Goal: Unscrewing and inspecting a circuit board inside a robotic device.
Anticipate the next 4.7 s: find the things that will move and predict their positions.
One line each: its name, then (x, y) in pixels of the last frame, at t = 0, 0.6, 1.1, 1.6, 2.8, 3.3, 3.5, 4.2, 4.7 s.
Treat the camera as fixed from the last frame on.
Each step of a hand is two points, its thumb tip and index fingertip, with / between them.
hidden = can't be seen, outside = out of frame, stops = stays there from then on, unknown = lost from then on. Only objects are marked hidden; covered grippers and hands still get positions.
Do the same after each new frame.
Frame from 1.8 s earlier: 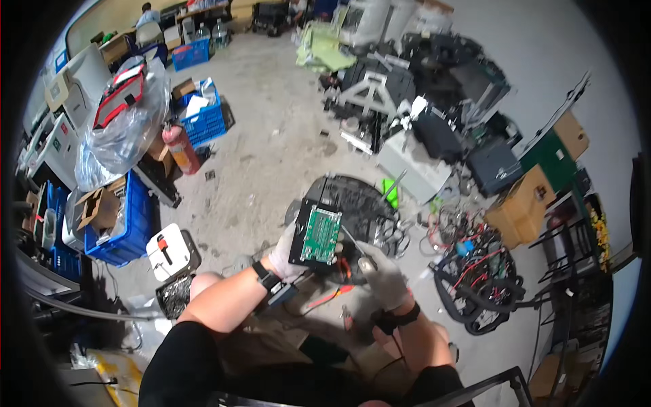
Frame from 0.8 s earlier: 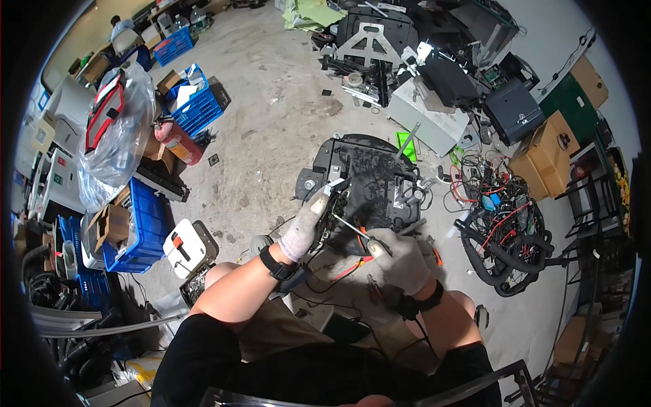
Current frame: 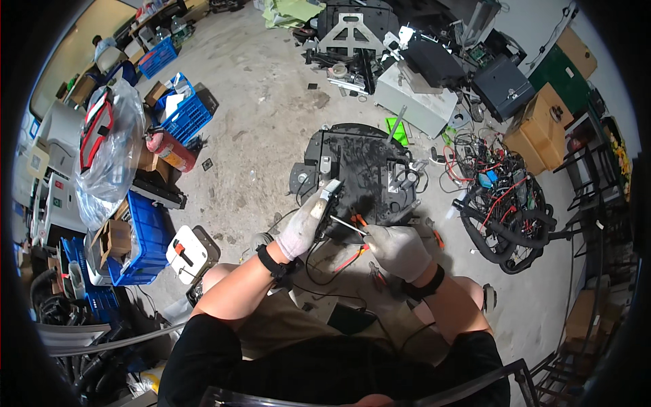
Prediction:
green circuit board on black plate: (327, 210) (326, 215) (324, 220) (321, 221) (320, 220) (318, 218) (322, 220) (319, 222) (311, 215)
black-handled screwdriver: (361, 233) (369, 219) (366, 217) (366, 220) (363, 216) (364, 217) (368, 222) (364, 234) (357, 236)
left hand: (325, 202)/(332, 185) (318, 199)/(334, 193) (315, 201)/(333, 199) (311, 202)/(329, 198) (309, 201)/(325, 196) (306, 199)/(326, 199) (313, 201)/(324, 195) (307, 201)/(327, 199) (293, 195)/(326, 198)
right hand: (370, 238)/(368, 228) (389, 219)/(388, 211) (390, 215)/(382, 213) (386, 224)/(381, 209) (389, 213)/(379, 208) (388, 223)/(380, 212) (392, 224)/(385, 214) (387, 230)/(378, 224) (375, 235)/(370, 230)

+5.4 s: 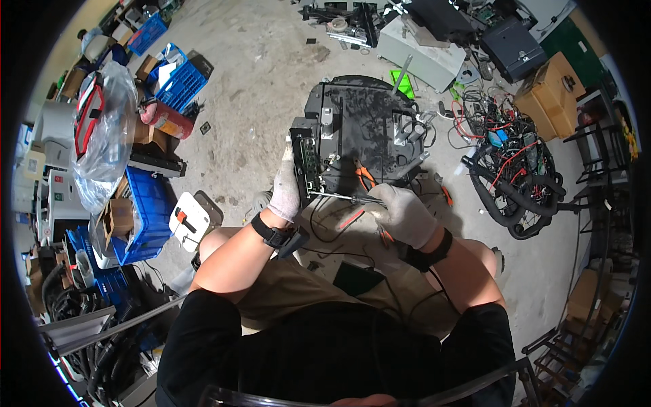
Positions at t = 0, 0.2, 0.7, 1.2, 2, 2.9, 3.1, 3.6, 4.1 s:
green circuit board on black plate: (307, 166) (313, 166) (312, 166) (315, 169) (315, 170) (315, 170) (314, 171) (321, 175) (319, 174)
black-handled screwdriver: (356, 199) (360, 196) (360, 200) (361, 193) (362, 189) (364, 192) (368, 184) stops
left hand: (288, 141)/(320, 140) (295, 143)/(325, 145) (294, 144)/(325, 143) (298, 142)/(328, 154) (294, 144)/(324, 155) (295, 145)/(326, 150) (296, 145)/(328, 150) (304, 153)/(334, 156) (303, 153)/(332, 157)
right hand: (369, 203)/(374, 196) (380, 201)/(379, 188) (380, 205)/(378, 192) (383, 194)/(376, 179) (383, 193)/(376, 176) (388, 194)/(380, 178) (392, 188)/(387, 176) (388, 186)/(383, 176) (389, 182)/(383, 178)

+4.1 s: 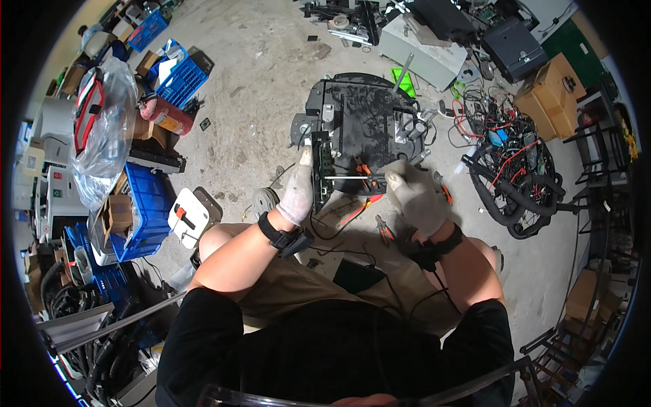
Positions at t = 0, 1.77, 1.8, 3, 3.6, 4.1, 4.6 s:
left hand: (307, 148)/(336, 153) (304, 153)/(331, 155) (304, 154)/(330, 155) (315, 154)/(329, 160) (316, 151)/(329, 147) (319, 159)/(331, 160) (312, 151)/(336, 152)
right hand: (392, 179)/(386, 175) (389, 186)/(381, 176) (390, 186)/(381, 176) (390, 179)/(383, 173) (392, 173)/(385, 162) (396, 178)/(389, 169) (400, 179)/(394, 175)

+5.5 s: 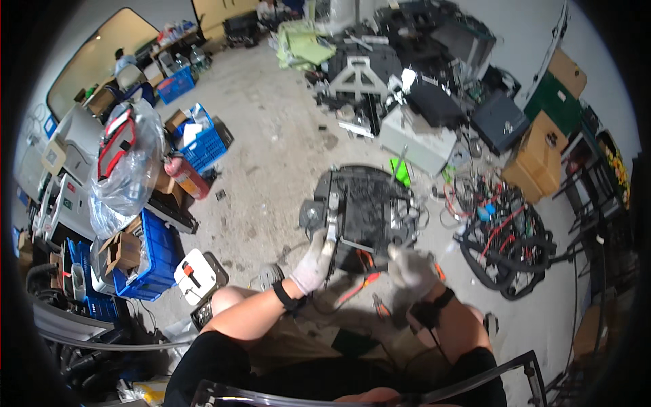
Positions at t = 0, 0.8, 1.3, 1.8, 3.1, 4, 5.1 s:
black-handled screwdriver: (371, 250) (373, 248) (377, 244) (376, 243) (375, 244) (364, 258) (371, 267)
left hand: (327, 244)/(326, 230) (333, 244)/(337, 239) (335, 247)/(339, 245) (334, 245)/(338, 240) (320, 241)/(339, 247) (337, 264)/(340, 234) (309, 233)/(340, 236)
right hand: (390, 256)/(387, 267) (390, 250)/(385, 244) (394, 243)/(389, 236) (393, 245)/(391, 235) (390, 243)/(387, 236) (368, 262)/(367, 258) (382, 248)/(378, 251)

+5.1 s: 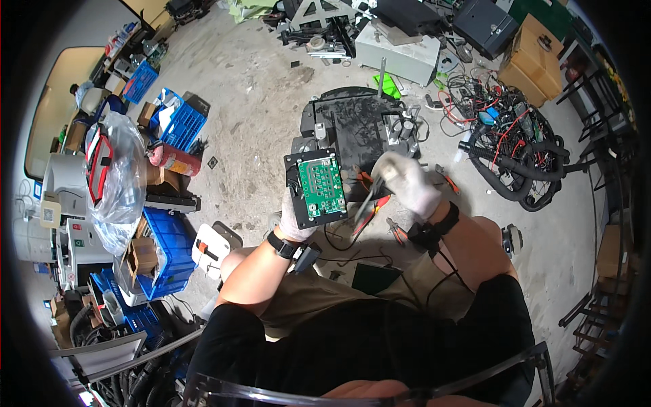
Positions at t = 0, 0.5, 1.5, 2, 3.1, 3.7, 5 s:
green circuit board on black plate: (317, 187) (320, 189) (321, 190) (325, 192) (321, 190) (326, 193) (328, 197)
black-handled screwdriver: (371, 193) (381, 157) (381, 158) (379, 157) (371, 168) (374, 169) (380, 179)
left hand: (296, 170)/(332, 166) (293, 179)/(333, 167) (294, 181)/(337, 167) (300, 174)/(335, 170) (298, 175)/(330, 170) (303, 178)/(339, 174) (324, 175)/(351, 181)
right hand: (379, 169)/(376, 173) (395, 156)/(388, 151) (398, 156)/(390, 150) (391, 151)/(390, 153) (384, 178)/(394, 173) (389, 179)/(384, 160) (392, 177)/(392, 161)

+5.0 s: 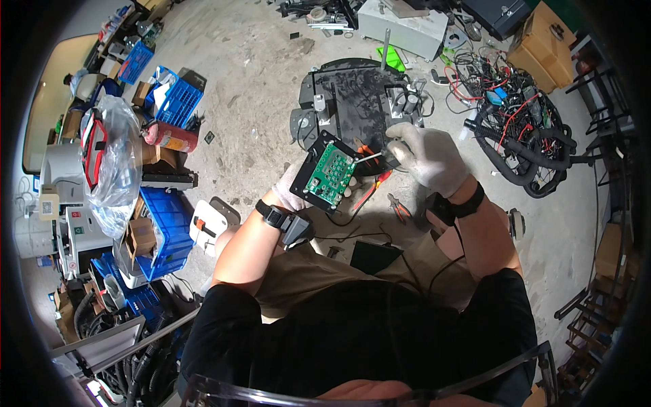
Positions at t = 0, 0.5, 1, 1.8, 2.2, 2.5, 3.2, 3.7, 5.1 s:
black-handled screwdriver: (382, 154) (383, 152) (385, 153) (380, 169) (376, 172) (376, 167) (377, 158) (376, 152) (367, 148)
left hand: (322, 148)/(351, 155) (320, 150)/(346, 153) (317, 151)/(345, 153) (327, 155)/(355, 163) (318, 151)/(347, 155) (323, 154)/(353, 158) (313, 148)/(343, 152) (306, 143)/(341, 150) (296, 140)/(325, 138)
right hand: (396, 152)/(395, 136) (399, 147)/(395, 130) (401, 149)/(394, 136) (390, 155)/(389, 152) (387, 159)/(386, 156) (390, 157)/(387, 154) (391, 152)/(389, 146) (389, 142)/(392, 140) (388, 139)/(378, 147)

